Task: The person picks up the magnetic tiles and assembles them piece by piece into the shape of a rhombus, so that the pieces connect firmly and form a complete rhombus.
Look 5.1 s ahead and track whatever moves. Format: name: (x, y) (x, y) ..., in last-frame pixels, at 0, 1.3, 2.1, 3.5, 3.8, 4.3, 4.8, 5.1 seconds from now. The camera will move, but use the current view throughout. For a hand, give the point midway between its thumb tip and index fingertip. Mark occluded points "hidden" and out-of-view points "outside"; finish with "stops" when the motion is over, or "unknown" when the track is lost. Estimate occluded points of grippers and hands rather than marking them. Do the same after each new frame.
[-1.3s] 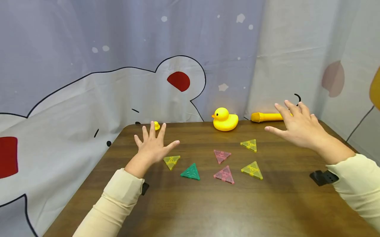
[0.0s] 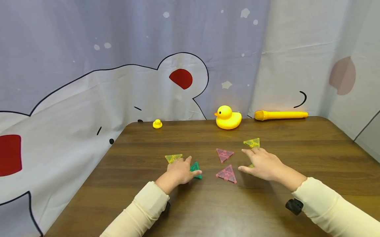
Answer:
green triangular magnetic tile: (196, 169) (197, 167) (206, 172) (215, 176) stops
yellow triangular magnetic tile: (252, 166) (252, 166) (252, 166) (252, 166) (257, 169) (252, 167) (236, 173) (228, 177)
left hand: (194, 162) (192, 166) (201, 165) (214, 164) stops
right hand: (237, 158) (228, 178) (226, 177) (249, 165) (253, 167) (247, 163) (234, 168) (225, 173)

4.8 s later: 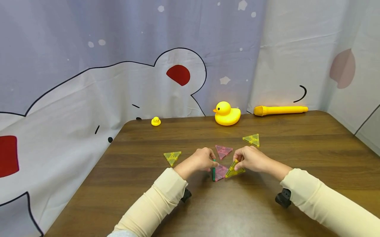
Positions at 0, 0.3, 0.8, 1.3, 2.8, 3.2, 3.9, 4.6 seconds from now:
green triangular magnetic tile: (214, 173) (215, 173) (216, 171) (216, 174) (188, 168) (174, 166) stops
pink triangular magnetic tile: (221, 172) (221, 172) hidden hidden (196, 171) (183, 169) stops
yellow triangular magnetic tile: (234, 170) (225, 175) (224, 173) (224, 174) (192, 175) (178, 172) stops
yellow triangular magnetic tile: (172, 157) (172, 157) (172, 157) (172, 157) (172, 157) (172, 157) (175, 156) (173, 147)
left hand: (214, 163) (214, 163) (215, 165) (220, 165) (188, 165) (174, 163) (169, 157) (169, 145)
right hand: (232, 166) (223, 170) (221, 168) (223, 168) (231, 162) stops

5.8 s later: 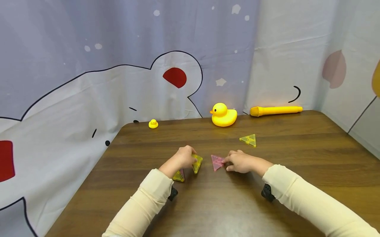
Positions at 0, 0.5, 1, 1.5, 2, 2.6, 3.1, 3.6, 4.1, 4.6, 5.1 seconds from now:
yellow triangular magnetic tile: (197, 163) (201, 164) (205, 167) (205, 167) stops
yellow triangular magnetic tile: (249, 140) (249, 140) (249, 140) (249, 140) (243, 145) (235, 152) (229, 158) (229, 160) (230, 155) (233, 153) (229, 156)
left hand: (195, 157) (198, 158) (203, 160) stops
right hand: (222, 165) (219, 171) (222, 165) (239, 150) unknown

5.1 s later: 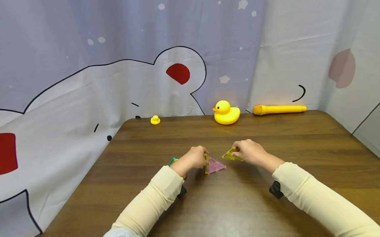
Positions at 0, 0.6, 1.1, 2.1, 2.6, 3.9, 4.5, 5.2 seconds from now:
yellow triangular magnetic tile: (232, 155) (228, 158) (224, 163) (218, 167) (214, 169) (215, 168) (216, 169) (236, 164)
left hand: (206, 158) (206, 159) (206, 159) (206, 159) (208, 159) (201, 152) (190, 152) (173, 163)
right hand: (230, 153) (226, 158) (222, 162) (216, 165) (212, 166) (214, 161) (217, 161) (239, 158)

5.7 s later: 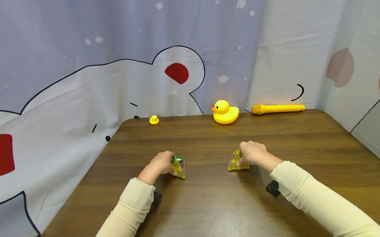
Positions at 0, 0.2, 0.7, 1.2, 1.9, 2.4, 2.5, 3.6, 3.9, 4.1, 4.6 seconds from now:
green triangular magnetic tile: (177, 160) (180, 160) (186, 160) (191, 160) (197, 160) (201, 159) (202, 159) (210, 159) stops
pink triangular magnetic tile: (183, 167) (186, 168) (191, 168) (196, 169) (202, 169) (206, 168) (207, 168) (216, 170) stops
yellow triangular magnetic tile: (178, 170) (180, 169) (186, 170) (191, 170) (198, 170) (202, 170) (202, 170) (212, 170) stops
pink triangular magnetic tile: (233, 163) (232, 162) (231, 163) (229, 165) (225, 167) (223, 168) (222, 168) (219, 170) stops
yellow triangular magnetic tile: (237, 163) (237, 163) (236, 164) (235, 165) (230, 168) (228, 169) stops
left hand: (175, 165) (177, 165) (182, 165) (187, 166) (193, 166) (197, 165) (198, 165) (206, 166) (204, 168) (202, 169) (201, 170)
right hand: (237, 160) (237, 160) (234, 159) (233, 160) (229, 163) (227, 164) (227, 164) (223, 165) (225, 167) (228, 169) (229, 170)

